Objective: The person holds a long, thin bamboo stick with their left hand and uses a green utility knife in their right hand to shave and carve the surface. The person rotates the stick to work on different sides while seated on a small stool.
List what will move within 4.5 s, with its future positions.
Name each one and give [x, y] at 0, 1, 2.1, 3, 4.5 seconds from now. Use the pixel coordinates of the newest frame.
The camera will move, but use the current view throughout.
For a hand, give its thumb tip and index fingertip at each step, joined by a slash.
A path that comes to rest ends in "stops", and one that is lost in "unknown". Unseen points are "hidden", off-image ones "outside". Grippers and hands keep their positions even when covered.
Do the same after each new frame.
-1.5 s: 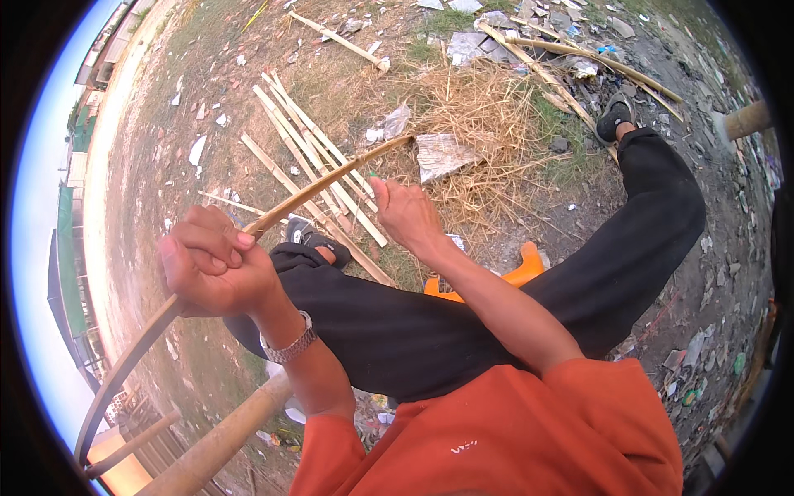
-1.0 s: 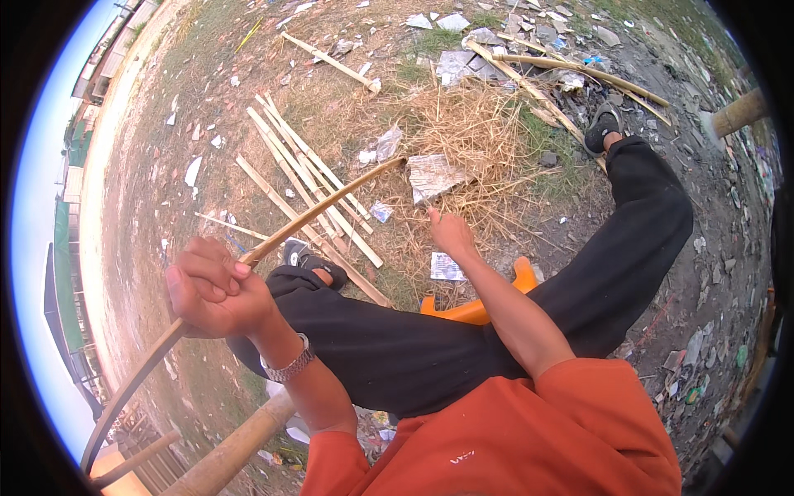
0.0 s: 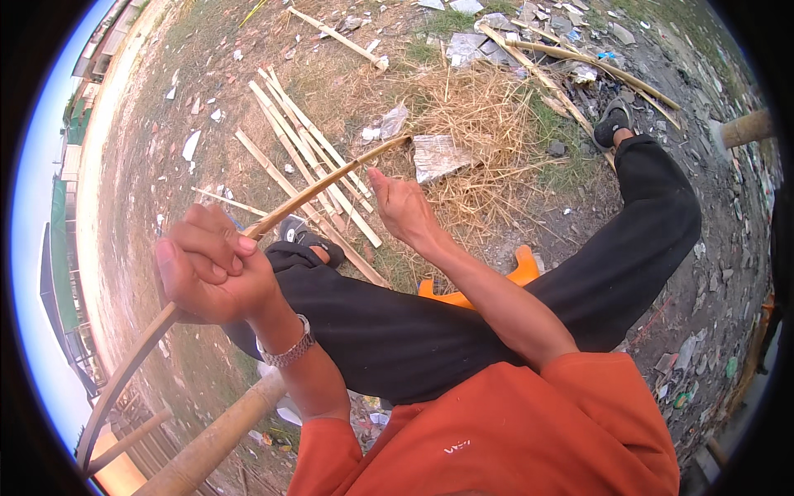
long thin bamboo stick: [261, 228] [258, 217] [272, 223] [254, 223] [244, 225]
green utility knife: [366, 169] [360, 179] hidden [382, 161] [317, 207]
left hand: [162, 239]/[202, 280] [153, 239]/[197, 275] [173, 252]/[222, 291] [155, 235]/[194, 273] [156, 228]/[197, 264]
right hand: [381, 168]/[391, 204] [369, 176]/[388, 207] [395, 164]/[404, 199] [391, 162]/[401, 183] [317, 222]/[337, 244]

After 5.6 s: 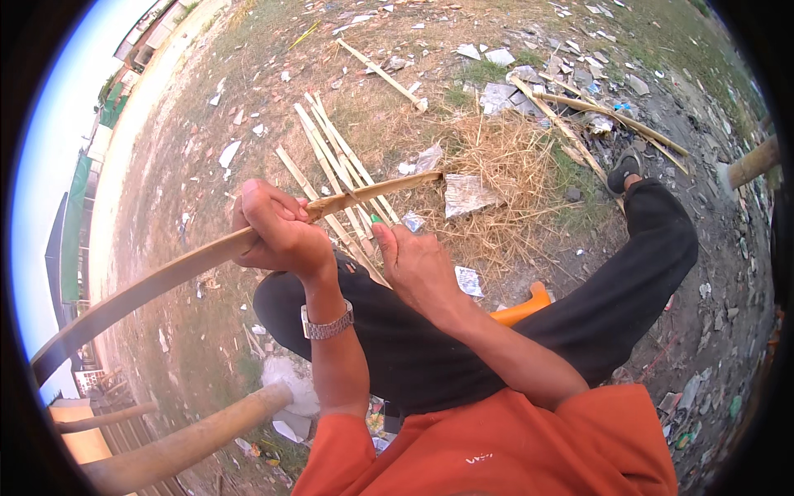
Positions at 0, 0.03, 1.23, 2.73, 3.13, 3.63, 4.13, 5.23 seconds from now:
long thin bamboo stick: [320, 207] [316, 205] [339, 212] [324, 206] [316, 202] [318, 201] [311, 212] [330, 210]
green utility knife: [375, 219] [372, 216] [395, 211] [407, 188] [421, 185] [453, 191] [477, 197] hidden
left hand: [248, 188]/[283, 218] [248, 188]/[282, 219] [267, 184]/[298, 225] [247, 177]/[272, 222] [242, 174]/[266, 217] [239, 179]/[265, 223] [247, 190]/[267, 234] [275, 201]/[285, 241]
right hand: [378, 232]/[394, 247] [375, 232]/[393, 248] [403, 213]/[408, 237] [419, 192]/[423, 217] [422, 186]/[425, 210] [431, 188]/[435, 211] [473, 195]/[486, 209] [420, 204]/[422, 231]

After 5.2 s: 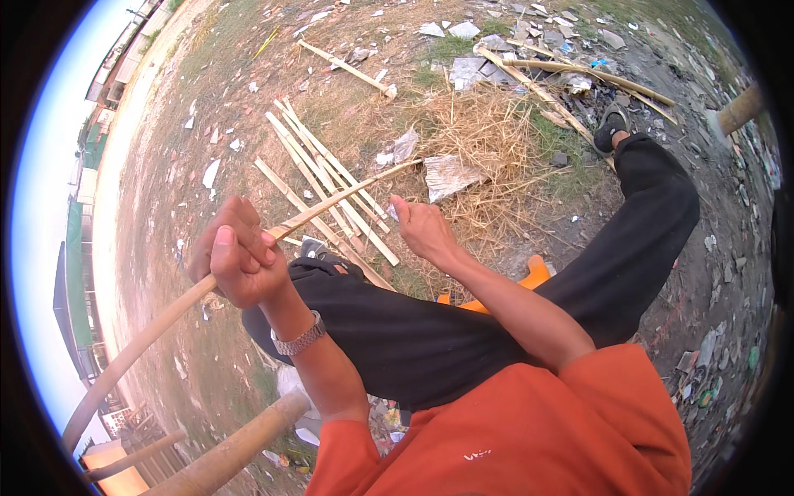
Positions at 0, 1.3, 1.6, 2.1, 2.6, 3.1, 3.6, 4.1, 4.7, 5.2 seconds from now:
long thin bamboo stick: [283, 229] [270, 227] [262, 225] [263, 218] [271, 225] [276, 225] [273, 226] [276, 221] [269, 224] [266, 222]
green utility knife: hidden hidden [396, 175] [381, 174] [354, 204] [353, 209] [374, 201] [399, 189] [407, 182] [413, 178]
left hand: [224, 233]/[246, 267] [195, 222]/[225, 254] [186, 218]/[215, 251] [181, 212]/[217, 242] [203, 224]/[229, 263] [206, 225]/[232, 259] [204, 226]/[232, 265] [208, 224]/[237, 259] [202, 221]/[228, 261] [193, 212]/[223, 249]
right hand: [394, 198]/[403, 225] [421, 156]/[426, 184] [404, 180]/[416, 198] [385, 172]/[394, 201] [360, 208]/[370, 230] [366, 212]/[378, 235] [379, 202]/[387, 223] [397, 191]/[403, 215] [407, 185]/[410, 204] [411, 177]/[426, 192]

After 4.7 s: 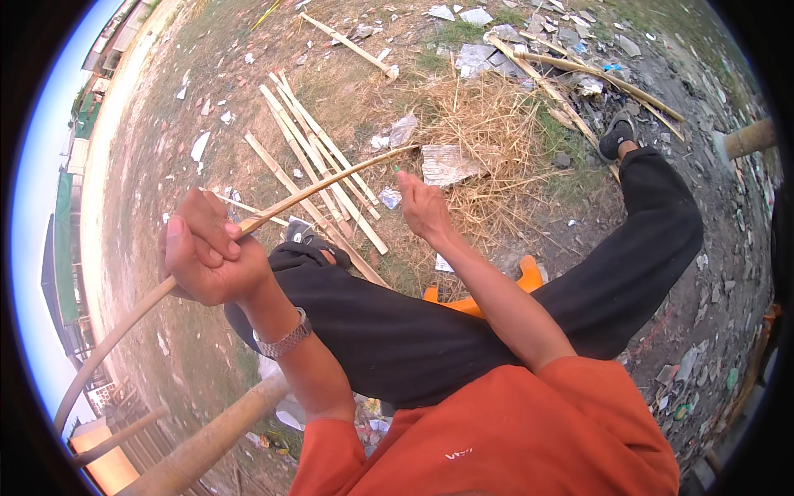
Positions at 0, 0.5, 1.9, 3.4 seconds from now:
green utility knife: [405, 170] [410, 165] hidden [415, 152]
right hand: [405, 174]/[406, 193] [409, 165]/[423, 181] [435, 172]/[436, 191] [415, 161]/[412, 182]

